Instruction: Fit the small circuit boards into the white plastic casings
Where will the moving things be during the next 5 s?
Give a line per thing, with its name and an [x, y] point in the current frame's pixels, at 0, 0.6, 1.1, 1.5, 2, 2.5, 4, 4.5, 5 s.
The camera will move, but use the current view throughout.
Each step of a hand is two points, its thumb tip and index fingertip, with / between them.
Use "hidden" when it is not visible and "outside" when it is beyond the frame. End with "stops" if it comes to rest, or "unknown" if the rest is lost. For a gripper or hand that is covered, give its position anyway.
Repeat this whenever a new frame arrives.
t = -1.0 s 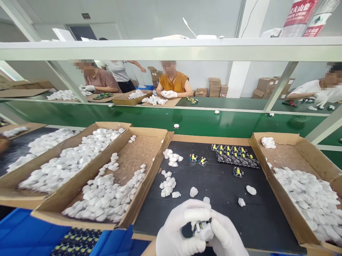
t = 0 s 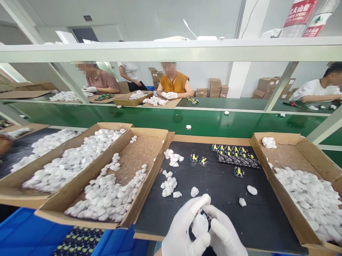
small black circuit board: [204, 219] [201, 227] [202, 224] [202, 220] [203, 218] [197, 224] [194, 240] [193, 231] [196, 232]
white plastic casing piece: [200, 226] [200, 230] [200, 230] [200, 227] [202, 223] [203, 225] [201, 241] [200, 231] [200, 227]
left hand: [206, 231]/[204, 198] outside/[208, 201] [212, 254]/[209, 200] [209, 250]/[207, 198] [205, 231]/[206, 209] [208, 243]/[204, 215] [209, 241]/[206, 229] [205, 251]/[204, 214] [204, 232]/[206, 215]
right hand: [209, 222]/[196, 211] [205, 232]/[193, 217] [195, 234]/[192, 221] [194, 226]/[194, 216] [207, 216]/[201, 216] [203, 228]/[192, 225] [210, 222]/[199, 242] [203, 223]/[194, 233] [203, 219]/[191, 229]

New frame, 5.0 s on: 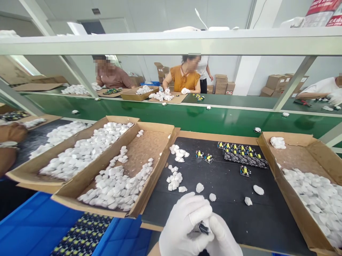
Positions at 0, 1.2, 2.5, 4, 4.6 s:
small black circuit board: [204, 228] [204, 223] [206, 236] [204, 217] [198, 225]
white plastic casing piece: [207, 223] [208, 231] [210, 236] [205, 223] [201, 228]
left hand: [212, 228]/[214, 212] outside/[215, 207] [217, 255]/[215, 219] [207, 217]/[216, 210] outside/[207, 214]
right hand: [211, 216]/[198, 225] [215, 221]/[210, 238] [209, 225]/[201, 221] [206, 221]/[200, 226] [200, 226]/[193, 230]

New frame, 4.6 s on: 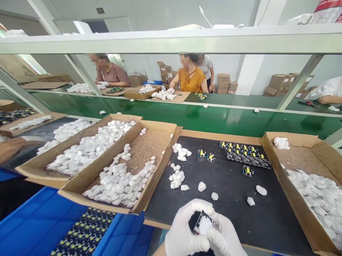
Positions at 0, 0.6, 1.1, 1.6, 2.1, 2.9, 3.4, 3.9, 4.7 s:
small black circuit board: [202, 223] [191, 196] [210, 144] [216, 129] [257, 127] stops
small black circuit board: [211, 158] [211, 158] [211, 158] [211, 158] [211, 158] [211, 158] [211, 158] [213, 159] [220, 169]
white plastic casing piece: [205, 226] [194, 198] [211, 143] [216, 128] [258, 125] stops
white plastic casing piece: [202, 186] [202, 186] [202, 186] [202, 186] [202, 186] [213, 176] [221, 169] [229, 164] [225, 170]
left hand: outside/[210, 213] [207, 201]/[203, 171] [193, 184]/[190, 168] unknown
right hand: [203, 224]/[196, 228] [201, 188]/[194, 199] [205, 147]/[209, 153] [216, 128]/[219, 127] [206, 179]/[202, 177] [215, 172]/[211, 172] [220, 166]/[217, 167] [231, 159]/[223, 158] [224, 168]/[221, 170]

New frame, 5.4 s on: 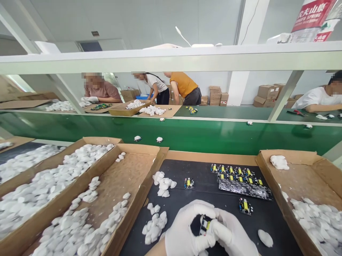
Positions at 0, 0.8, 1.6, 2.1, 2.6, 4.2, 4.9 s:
small black circuit board: [206, 226] [206, 231] [207, 224] [201, 228] [202, 226] [196, 228] [204, 222]
white plastic casing piece: [211, 228] [212, 234] [212, 224] [207, 233] [209, 229] [196, 230] [205, 218]
left hand: [216, 237]/[215, 217] [217, 244]/[219, 217] [214, 247]/[217, 212] [213, 243]/[215, 218] [213, 254]/[216, 217] [207, 240]/[213, 234] [207, 217]/[211, 209]
right hand: [206, 226]/[198, 225] [209, 218]/[202, 222] [202, 223]/[202, 221] [208, 225]/[197, 233] unknown

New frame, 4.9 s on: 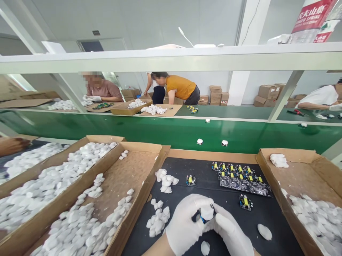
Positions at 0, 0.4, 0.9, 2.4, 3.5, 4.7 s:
white plastic casing piece: [207, 212] [210, 213] [209, 211] [211, 216] [207, 213] [208, 221]
left hand: [209, 211]/[213, 204] [208, 215]/[216, 205] [211, 225]/[214, 201] [215, 242]/[218, 201] [214, 229]/[214, 202] [221, 255]/[222, 213]

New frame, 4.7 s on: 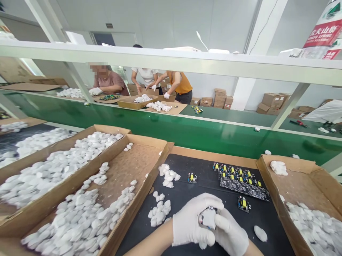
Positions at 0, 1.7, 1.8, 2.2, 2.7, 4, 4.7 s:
small black circuit board: [207, 217] [210, 150] stops
white plastic casing piece: [209, 218] [210, 148] stops
left hand: [220, 249]/[223, 211] [178, 182]/[182, 172] [175, 178]/[180, 175] [175, 176]/[180, 175] [174, 177]/[180, 176] [179, 174]/[184, 172] [180, 178]/[188, 174]
right hand: [215, 217]/[205, 223] [204, 156]/[207, 158] [195, 180]/[195, 180] [192, 210]/[188, 213] [203, 210]/[198, 208] [212, 241]/[201, 221] outside/[200, 248]

